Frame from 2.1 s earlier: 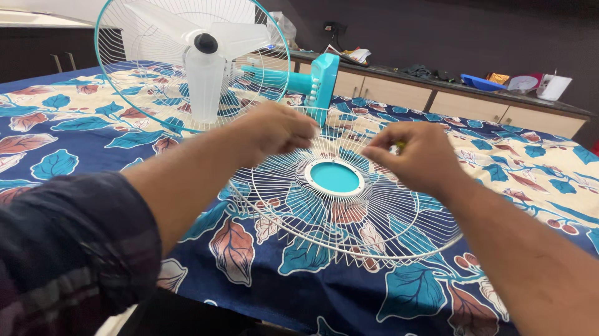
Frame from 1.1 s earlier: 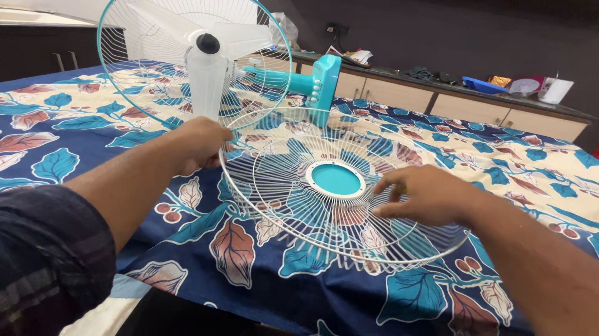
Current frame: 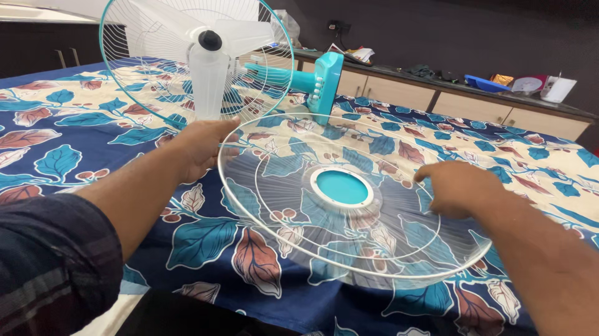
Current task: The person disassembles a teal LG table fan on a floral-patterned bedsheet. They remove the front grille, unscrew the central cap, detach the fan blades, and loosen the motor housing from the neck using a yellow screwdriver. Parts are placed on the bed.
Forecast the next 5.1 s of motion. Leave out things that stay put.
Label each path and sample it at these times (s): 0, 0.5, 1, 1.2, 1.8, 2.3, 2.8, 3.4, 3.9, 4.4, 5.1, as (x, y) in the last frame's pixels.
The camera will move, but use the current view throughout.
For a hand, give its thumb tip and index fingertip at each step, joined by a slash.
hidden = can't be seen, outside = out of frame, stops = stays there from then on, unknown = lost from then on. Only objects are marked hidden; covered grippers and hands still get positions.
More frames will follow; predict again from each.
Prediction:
yellow screwdriver: hidden (419, 179) (404, 171) (382, 162) (349, 171) (348, 172) (347, 170) (343, 171) (340, 173) (339, 172) (333, 182)
left hand: (236, 121)/(237, 131) (225, 123)/(220, 144) (256, 126)/(245, 126) (297, 170)/(295, 153) (308, 220)/(311, 186) (309, 220)/(310, 186) (309, 220)/(310, 186) (310, 218)/(310, 187) (323, 155)/(327, 146) (350, 147)/(366, 136) (356, 161)/(353, 147)
right hand: (439, 211)/(417, 178) (400, 205)/(393, 179) (390, 171)/(386, 152) (373, 148)/(379, 140) (347, 156)/(357, 149) (346, 156)/(353, 149) (344, 158)/(353, 150) (341, 163)/(347, 157) (343, 165)/(333, 155) (342, 167)/(333, 164) (337, 175)/(334, 173)

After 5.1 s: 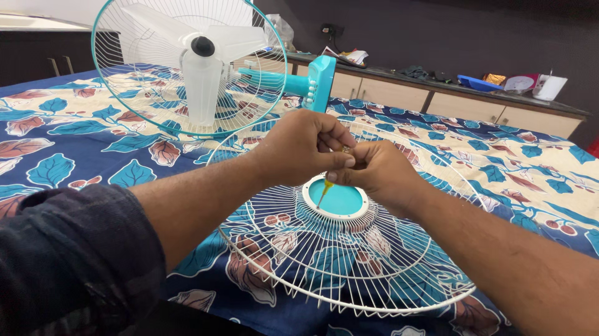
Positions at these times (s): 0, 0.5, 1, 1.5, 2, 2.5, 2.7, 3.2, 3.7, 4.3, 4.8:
white wire front grille: (338, 201) (338, 201) (338, 201) (338, 201) (338, 201) (338, 201) (338, 201) (338, 201) (338, 201) (338, 201) (351, 201)
yellow screwdriver: (328, 184) (330, 176) (325, 183) (325, 176) (328, 174) (336, 170) (331, 174) (328, 175) (379, 148) (456, 183) (509, 207)
left hand: (349, 162)/(346, 149) (345, 154)/(358, 144) (354, 169)/(331, 150) (340, 158)/(346, 149) (342, 154)/(347, 142) (348, 153)/(346, 133) (346, 153)/(355, 140) (350, 153)/(348, 143) (319, 190)/(320, 187) (314, 208)/(309, 204) (236, 128)/(224, 135)
right hand: (331, 177)/(328, 175) (333, 178)/(323, 171) (326, 177)/(322, 171) (328, 175)/(315, 173) (330, 173)/(322, 172) (335, 172)/(331, 173) (334, 173)/(327, 167) (334, 175)/(328, 170) (374, 145)/(368, 144) (502, 156)/(501, 161) (495, 177)/(488, 192)

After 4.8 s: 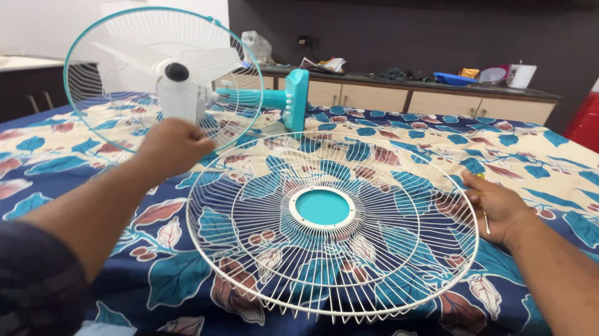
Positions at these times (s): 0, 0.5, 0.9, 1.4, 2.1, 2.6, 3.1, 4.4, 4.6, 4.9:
white wire front grille: (326, 211) (321, 210) (309, 211) (305, 211) (303, 211) (305, 209) (313, 207) (484, 183) (483, 185) (481, 187)
round teal grille cap: (322, 207) (322, 207) (322, 207) (322, 207) (322, 207) (322, 207) (322, 207) (282, 214) (265, 206) (189, 162)
yellow screwdriver: (484, 201) (479, 199) (460, 194) (447, 179) (438, 181) (442, 180) (461, 196) (524, 215) (535, 218) (515, 212)
left hand: (213, 145)/(201, 153) (173, 192)/(159, 203) (177, 196)/(165, 202) (190, 157)/(190, 185) (200, 158)/(202, 178) (201, 165)/(208, 178) (206, 165)/(218, 165) (264, 229)/(268, 216) (253, 200)/(256, 194) (175, 160)/(180, 153)
right hand: (468, 173)/(464, 188) (458, 178)/(457, 190) (446, 172)/(435, 186) (435, 178)/(427, 188) (426, 187)/(421, 192) (432, 184)/(428, 191) (449, 170)/(434, 190) (519, 199)/(527, 208) (501, 200)/(500, 212) (478, 197)/(479, 206)

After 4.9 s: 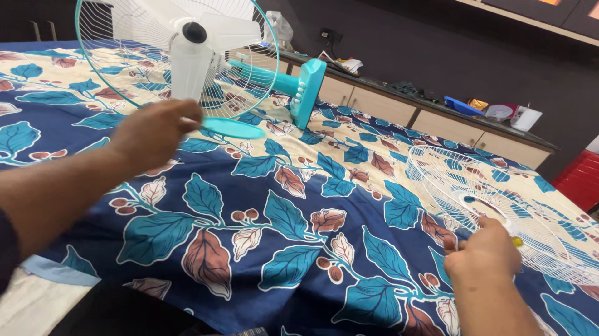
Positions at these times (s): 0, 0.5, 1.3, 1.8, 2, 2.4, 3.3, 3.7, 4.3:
white wire front grille: (492, 211) (508, 200) stops
round teal grille cap: (231, 128) (106, 113) (100, 118) stops
yellow screwdriver: (516, 242) (463, 226) (392, 207) (386, 211) (386, 209) (388, 208) (389, 202) (448, 198) (469, 170)
left hand: (192, 127)/(198, 122) (66, 118)/(66, 114) (171, 145)/(172, 140) (185, 179)/(183, 177) (145, 141)/(141, 140) (109, 140)/(105, 143) (166, 124)/(158, 115) (262, 165)/(262, 160) (165, 90)/(163, 112)
right hand: (482, 220)/(481, 230) (437, 204)/(441, 211) (380, 209)/(383, 202) (378, 211)/(381, 203) (377, 209)/(382, 205) (379, 209)/(383, 204) (383, 203)/(388, 197) (453, 206)/(455, 195) (451, 177)/(457, 175)

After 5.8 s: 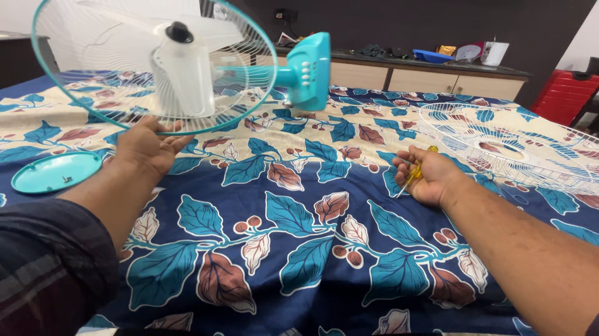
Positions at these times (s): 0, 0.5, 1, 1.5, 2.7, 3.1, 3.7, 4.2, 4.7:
yellow screwdriver: (416, 171) (410, 168) (358, 166) (357, 146) (357, 151) (347, 147) (288, 162) (271, 157) (265, 157)
teal table fan: (195, 65) (275, 79) (288, 89) (286, 85) stops
left hand: (163, 126)/(166, 121) (233, 141)/(235, 136) (217, 146)/(214, 147) (204, 145)/(187, 143) (197, 134)/(197, 139) (199, 136)/(189, 140) (248, 171)/(249, 171) (260, 174)/(247, 174) (254, 167)/(232, 170)
right hand: (413, 147)/(401, 154) (400, 142)/(392, 151) (345, 139)/(346, 146) (341, 146)/(346, 147) (346, 139)/(344, 152) (330, 148)/(340, 152) (281, 174)/(287, 168) (278, 174)/(283, 162) (275, 172)/(279, 160)

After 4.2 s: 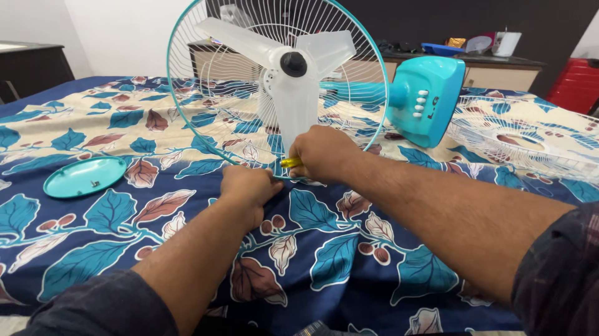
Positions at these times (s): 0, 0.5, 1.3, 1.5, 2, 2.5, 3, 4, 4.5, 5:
yellow screwdriver: (291, 162) (286, 162) (287, 163) (288, 164) (318, 149) (340, 151) (215, 143) (83, 159) (13, 168) (13, 168)
teal table fan: (307, 89) (305, 88) (300, 91) (303, 91) (300, 91) (292, 90) (292, 90) (292, 89) (289, 85) (288, 87)
left hand: (275, 178)/(261, 178) (270, 172)/(246, 175) (259, 168)/(264, 173) (255, 167)/(259, 173) (212, 148)/(196, 132) (213, 121)/(179, 97) (191, 156)/(208, 142) (43, 119)/(33, 122) (241, 82)/(235, 87) (255, 65)/(262, 76)
right hand: (294, 179)/(298, 165) (291, 176)/(295, 164) (289, 177)/(294, 165) (289, 178)/(292, 164) (310, 155)/(322, 145) (351, 163)/(343, 144) (303, 171)/(316, 135) (341, 148)/(361, 137) (299, 109)/(313, 103) (274, 69)/(294, 57)

